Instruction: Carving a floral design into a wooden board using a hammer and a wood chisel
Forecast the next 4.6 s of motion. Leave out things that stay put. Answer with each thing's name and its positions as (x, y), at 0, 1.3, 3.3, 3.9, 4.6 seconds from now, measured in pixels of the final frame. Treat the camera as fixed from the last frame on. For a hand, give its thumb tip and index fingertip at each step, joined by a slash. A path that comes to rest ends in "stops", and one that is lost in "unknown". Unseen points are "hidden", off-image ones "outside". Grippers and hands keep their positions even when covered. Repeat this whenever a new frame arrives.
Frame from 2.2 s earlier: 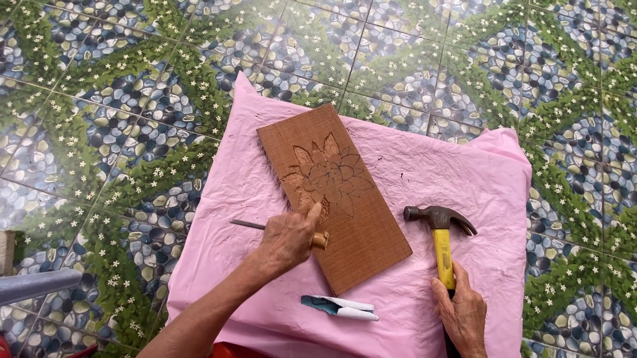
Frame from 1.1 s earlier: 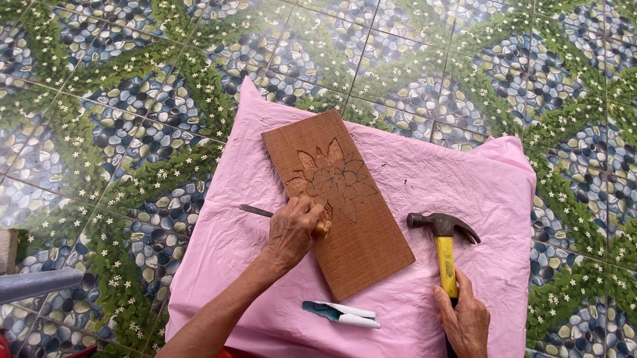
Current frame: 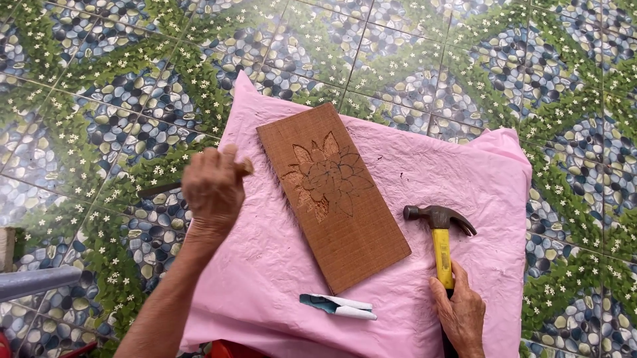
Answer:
claw hammer with yellow and black handle: (442, 254) (445, 256) (423, 326) (419, 317) (419, 319)
wood chisel with wooden handle: (197, 180) (363, 237) stops
left hand: (247, 152)/(228, 150) (409, 250)/(388, 253) (403, 240)/(386, 249) stops
right hand: (433, 283)/(450, 261) (437, 287)/(455, 266) (407, 341)/(421, 304) (400, 336)/(404, 335) (400, 335)/(405, 333)

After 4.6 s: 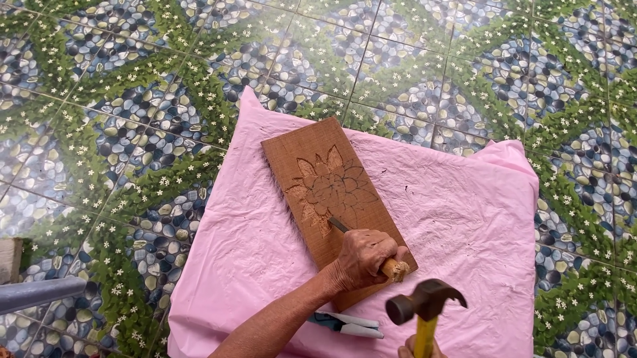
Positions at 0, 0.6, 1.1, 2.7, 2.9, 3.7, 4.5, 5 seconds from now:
claw hammer with yellow and black handle: (425, 331) (423, 329) (423, 333) (418, 320) (414, 316) (401, 306) stops
wood chisel with wooden handle: (365, 244) (366, 244) (363, 243) (361, 240) (358, 236) stops
left hand: (408, 251)/(387, 260) (409, 252)/(386, 260) (407, 249)/(383, 258) (404, 250)/(387, 250) (401, 247)/(384, 247) (400, 246)/(383, 246) (404, 249)/(383, 240) (406, 251)/(380, 247)
right hand: (406, 347)/(410, 346) (394, 343)/(399, 337) (393, 344)/(397, 340) (391, 338)/(398, 337) unknown

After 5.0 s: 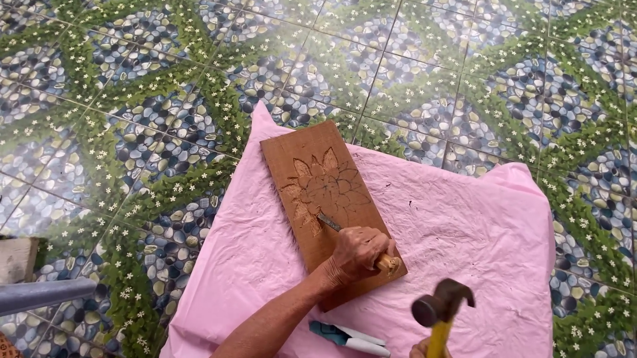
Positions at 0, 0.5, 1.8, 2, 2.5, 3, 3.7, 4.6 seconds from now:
claw hammer with yellow and black handle: (407, 320) (408, 318) (453, 309) (455, 310) (455, 307) (455, 304) stops
wood chisel with wooden handle: (355, 241) (353, 241) (281, 221) (282, 222) (271, 211) (287, 208) (287, 208) (278, 236)
left hand: (403, 257)/(379, 254) (400, 264)/(378, 253) (321, 220)/(317, 205) (320, 222)/(316, 212) (307, 200)/(302, 200) (322, 210)/(312, 214) (314, 199)/(309, 206) (322, 235)/(323, 208)

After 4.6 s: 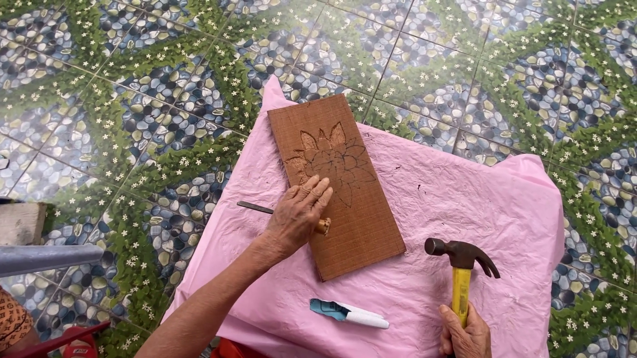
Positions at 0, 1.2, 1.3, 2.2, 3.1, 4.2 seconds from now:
claw hammer with yellow and black handle: (461, 289) (462, 291) (463, 291) (463, 292) (413, 204) (397, 216)
wood chisel with wooden handle: (284, 215) (316, 146) (330, 141) (349, 147) (346, 172) (349, 179)
left hand: (328, 216)/(330, 189) (340, 140)/(329, 140) (353, 137)/(350, 127) (371, 146)/(367, 147) (365, 178)/(356, 174) (369, 183)/(365, 179)
right hand: (445, 310)/(445, 310) (447, 311)/(448, 311) (448, 310)/(448, 309) (447, 311)/(448, 311) (401, 230)/(402, 232) (389, 234)/(387, 238)

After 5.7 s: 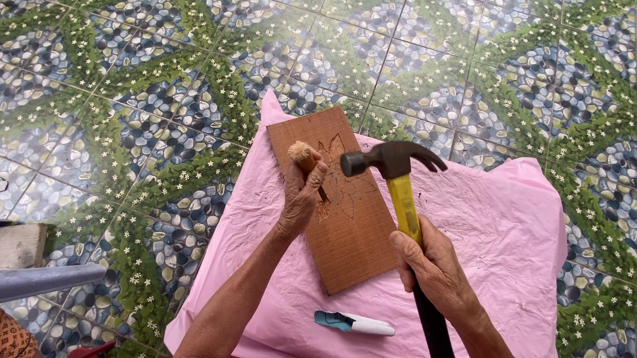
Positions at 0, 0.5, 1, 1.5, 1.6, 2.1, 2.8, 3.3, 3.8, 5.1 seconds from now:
claw hammer with yellow and black handle: (406, 217) (343, 206) (354, 198) (378, 190) (382, 192) (385, 193) (354, 201) (369, 200) (375, 202) (356, 206)
left hand: (323, 167)/(323, 158) (330, 176)/(336, 167) (331, 178)/(333, 172) (331, 169)/(330, 172) (330, 169)/(329, 170) (327, 171)/(327, 172) (328, 179)/(326, 182) (328, 173)/(330, 177) (330, 178)/(330, 177) (335, 193)/(334, 186)
right hand: (399, 238)/(397, 240) (338, 227)/(346, 232) (350, 218)/(355, 226) (372, 209)/(372, 217) (377, 211)/(375, 217) (380, 213)/(382, 222) (349, 220)/(357, 228) (364, 221)/(359, 220) (368, 223)/(363, 223) (351, 224)/(360, 231)

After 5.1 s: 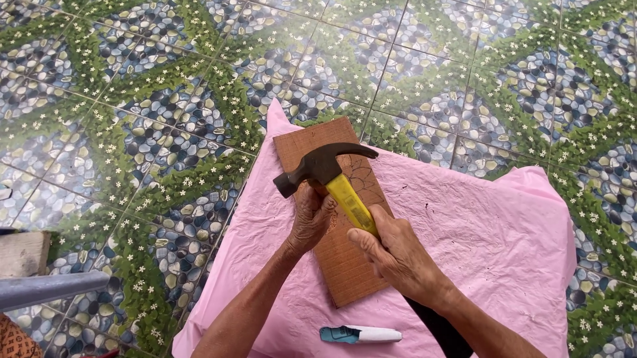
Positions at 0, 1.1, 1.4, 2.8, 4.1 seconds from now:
claw hammer with yellow and black handle: (357, 214) (456, 281) (462, 293) (453, 325) (428, 323)
wood chisel with wooden handle: (317, 191) (291, 227) (287, 244) (357, 249) (363, 242)
left hand: (336, 200)/(334, 193) (334, 216)/(326, 192) (328, 253)/(328, 209) (393, 265)/(377, 267) (401, 258)/(386, 260)
right hand: (352, 233)/(361, 240) (446, 305)/(441, 304) (451, 316)/(448, 316) (444, 342)/(439, 345) (417, 343)/(420, 334)

